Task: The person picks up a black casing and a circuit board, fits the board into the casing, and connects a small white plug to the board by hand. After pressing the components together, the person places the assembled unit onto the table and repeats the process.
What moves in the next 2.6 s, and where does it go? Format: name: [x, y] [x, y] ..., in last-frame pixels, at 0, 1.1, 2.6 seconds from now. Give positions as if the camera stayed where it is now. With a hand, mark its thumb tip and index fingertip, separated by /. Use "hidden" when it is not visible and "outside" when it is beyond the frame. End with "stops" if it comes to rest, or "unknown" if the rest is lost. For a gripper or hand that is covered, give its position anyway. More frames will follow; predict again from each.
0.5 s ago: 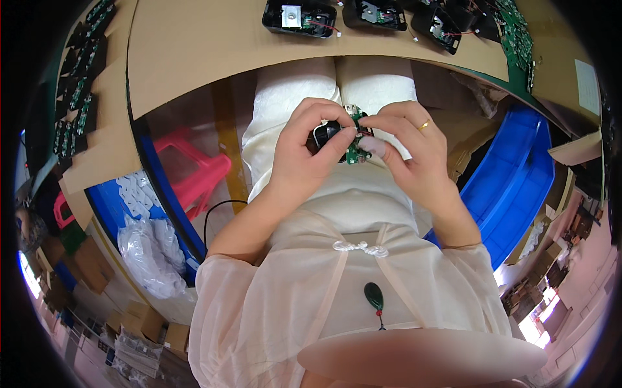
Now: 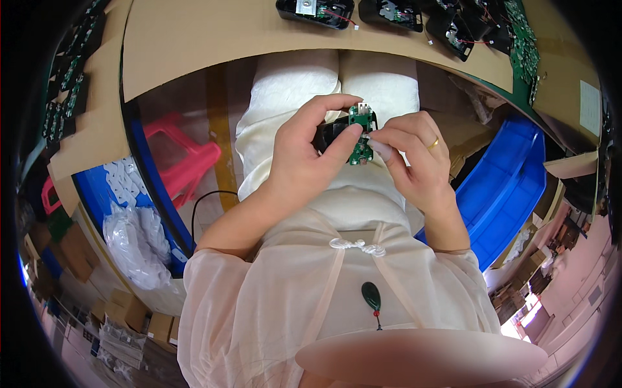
black plastic casing: [336, 133] [342, 133] [345, 117]
green circuit board: [362, 134] [359, 129] [339, 149]
left hand: [355, 133]/[355, 108] [354, 132]/[355, 106] [335, 129]/[334, 106]
right hand: [383, 144]/[382, 131] [364, 135]/[364, 110] [358, 158]/[351, 148]

